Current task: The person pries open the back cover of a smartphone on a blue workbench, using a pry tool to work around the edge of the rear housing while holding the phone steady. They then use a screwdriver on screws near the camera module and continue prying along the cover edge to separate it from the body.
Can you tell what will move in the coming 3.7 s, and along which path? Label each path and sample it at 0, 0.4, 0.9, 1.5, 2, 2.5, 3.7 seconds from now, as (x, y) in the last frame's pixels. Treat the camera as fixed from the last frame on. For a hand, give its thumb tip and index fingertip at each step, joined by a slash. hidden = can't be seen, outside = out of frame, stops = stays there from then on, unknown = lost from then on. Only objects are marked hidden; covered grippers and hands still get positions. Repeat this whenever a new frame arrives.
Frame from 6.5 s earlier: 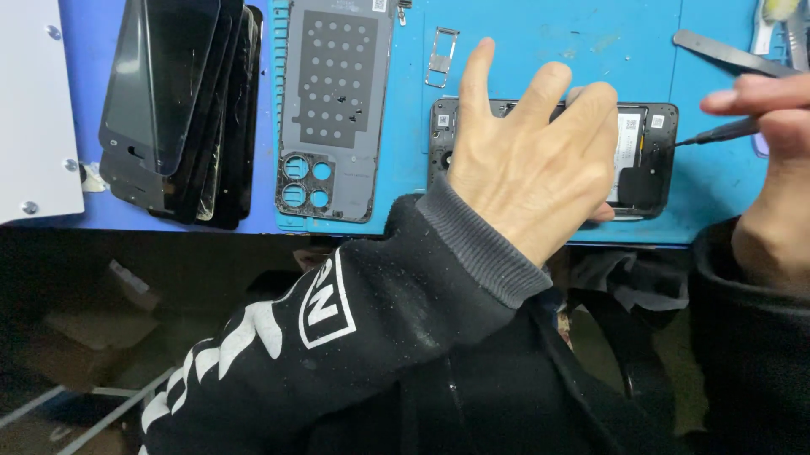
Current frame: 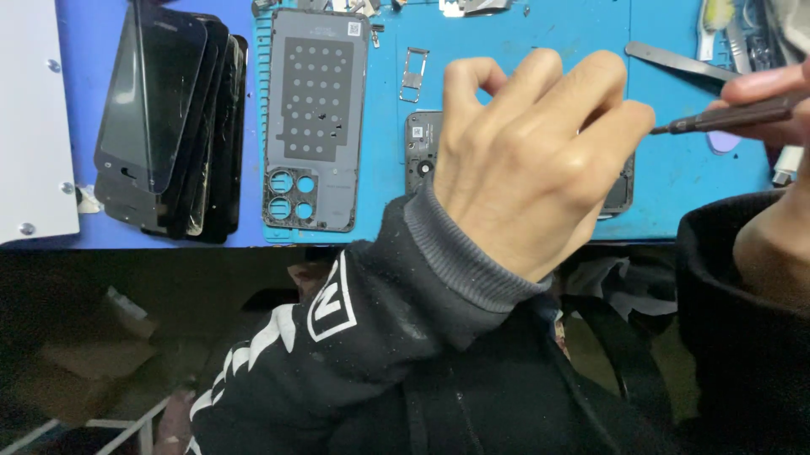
dark precision screwdriver: (747, 114) (729, 101) (721, 104) (704, 74) (708, 73) (704, 82) (699, 89)
left hand: (601, 124)/(625, 122) (624, 190)/(606, 138) (621, 185)/(599, 141) (588, 219)/(570, 83) (576, 193)/(556, 119) (577, 198)/(558, 122) (603, 205)/(574, 112)
right hand: (728, 143)/(731, 101) (726, 103)/(711, 113) (730, 110)/(704, 123) (682, 102)/(669, 96) (694, 78)/(685, 90) (664, 77)/(674, 90) (677, 90)/(660, 110)

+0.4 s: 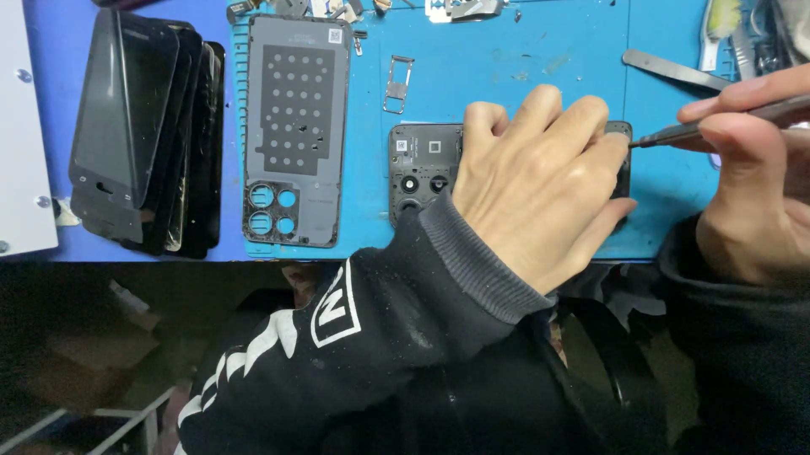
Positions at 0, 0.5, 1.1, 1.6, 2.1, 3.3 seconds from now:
dark precision screwdriver: (734, 121) (725, 123) (710, 95) (714, 93) (711, 104) (705, 109)
left hand: (625, 212)/(607, 159) (621, 206)/(600, 161) (586, 238)/(572, 100) (575, 209)/(556, 134) (576, 214)/(558, 138) (602, 223)/(575, 128)
right hand: (731, 123)/(715, 131) (735, 130)/(707, 141) (687, 123)/(674, 116) (700, 98)/(690, 109) (669, 97)/(679, 110) (682, 110)/(663, 129)

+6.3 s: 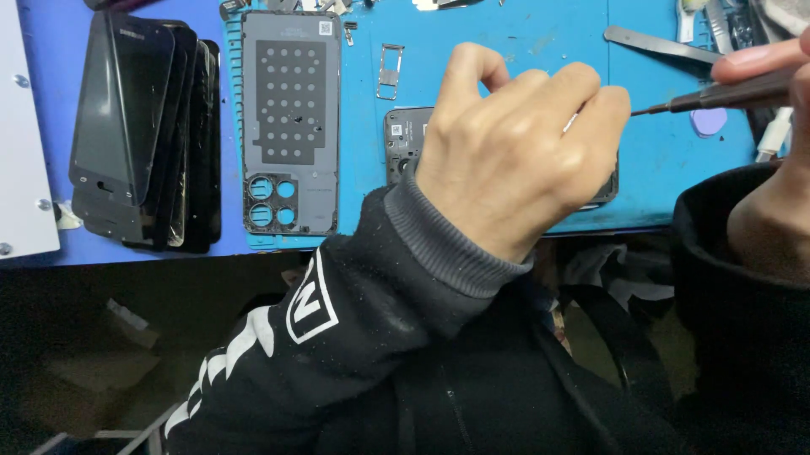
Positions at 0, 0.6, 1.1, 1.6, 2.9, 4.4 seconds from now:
dark precision screwdriver: (740, 94) (730, 90) (720, 84) (721, 76) (681, 84) (672, 71)
left hand: (567, 103)/(580, 125) (605, 104)/(605, 103) (560, 124)/(592, 116) (560, 148)/(598, 118) (551, 205)/(526, 109) (546, 204)/(522, 112)
right hand: outside/(743, 103) (795, 88)/(738, 86) (752, 103)/(701, 103) (723, 88)/(688, 89) (696, 75)/(684, 70) (709, 92)/(675, 54)

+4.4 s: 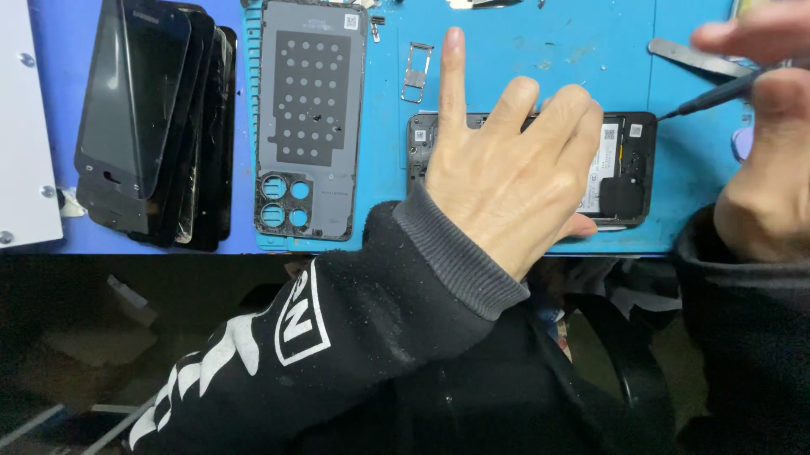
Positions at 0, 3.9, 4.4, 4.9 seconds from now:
dark precision screwdriver: (737, 88) hidden hidden (772, 162)
left hand: (581, 219)/(569, 121) (526, 189)/(567, 175) (671, 188)/(641, 183) (671, 184)/(652, 169)

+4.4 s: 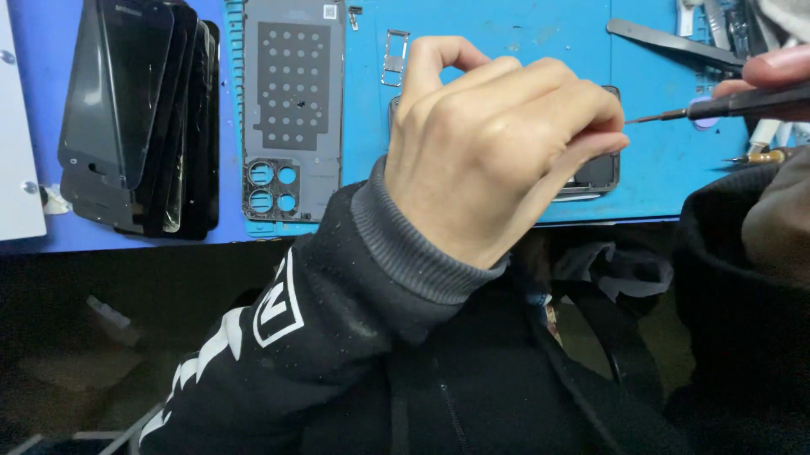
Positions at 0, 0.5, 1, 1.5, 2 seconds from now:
dark precision screwdriver: hidden (726, 114) (598, 105) (679, 154) (729, 174)
left hand: (620, 135)/(591, 132) (620, 132)/(600, 117) (432, 145)/(425, 143) (540, 163)/(541, 163) (601, 191)/(593, 191)

